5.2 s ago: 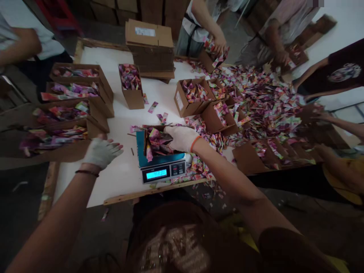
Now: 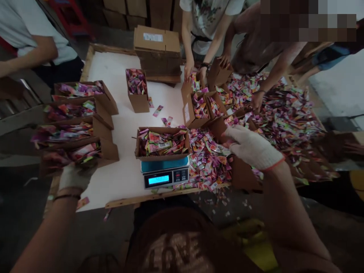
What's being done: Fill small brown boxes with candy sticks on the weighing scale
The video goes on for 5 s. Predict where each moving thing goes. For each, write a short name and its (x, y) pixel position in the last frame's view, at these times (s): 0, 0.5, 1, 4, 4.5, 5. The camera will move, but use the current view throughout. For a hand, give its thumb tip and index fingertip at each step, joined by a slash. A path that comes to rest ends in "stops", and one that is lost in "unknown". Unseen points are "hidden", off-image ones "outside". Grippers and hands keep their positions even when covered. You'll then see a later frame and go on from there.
small brown candy box: hidden (74, 150) (74, 150) (74, 150) (76, 135) (77, 119)
small brown candy box: (163, 143) (163, 143) (163, 143) (77, 172) (77, 156) (77, 141)
right hand: (220, 141)/(216, 142) (163, 138)/(160, 139) (180, 143)/(176, 143) (182, 160)/(176, 163) (181, 147)/(172, 137) (196, 142)/(186, 144)

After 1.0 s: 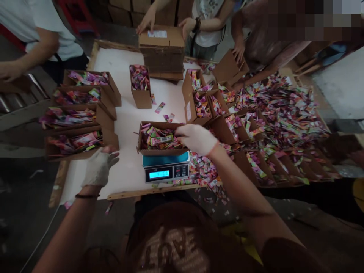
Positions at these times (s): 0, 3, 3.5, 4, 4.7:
small brown candy box: (80, 143) (80, 143) (81, 128) (82, 112) (82, 112)
small brown candy box: (162, 139) (81, 162) (81, 147) (81, 133) (81, 133)
handful of wrapped candy sticks: hidden hidden hidden (182, 135) (162, 136)
left hand: (111, 148)/(111, 148) (78, 172)/(72, 174) unknown
right hand: (181, 138)/(177, 138) (182, 155)/(177, 158) (182, 141)/(173, 132) (196, 136)/(186, 138) (163, 136)/(161, 136)

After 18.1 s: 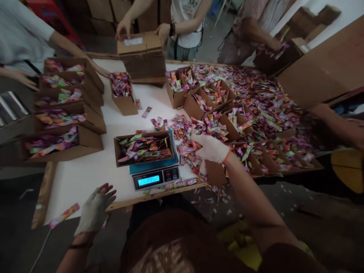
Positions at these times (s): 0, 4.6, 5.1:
handful of wrapped candy sticks: hidden (188, 156) (134, 149)
left hand: (108, 187)/(106, 186) (98, 201)/(101, 201) (108, 196)/(111, 192)
right hand: (192, 152)/(187, 148) (177, 155)/(179, 149) (147, 142)/(141, 142)

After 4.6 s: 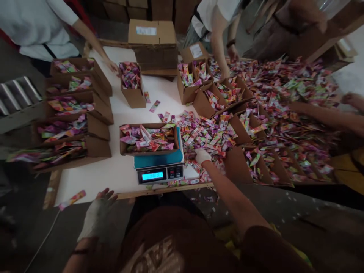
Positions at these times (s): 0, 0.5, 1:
handful of wrapped candy sticks: (193, 155) (140, 144) (141, 139)
left hand: (103, 191)/(106, 190) (113, 187)/(116, 184) (119, 191)/(119, 189)
right hand: (183, 153)/(185, 147) (155, 139)/(149, 138) unknown

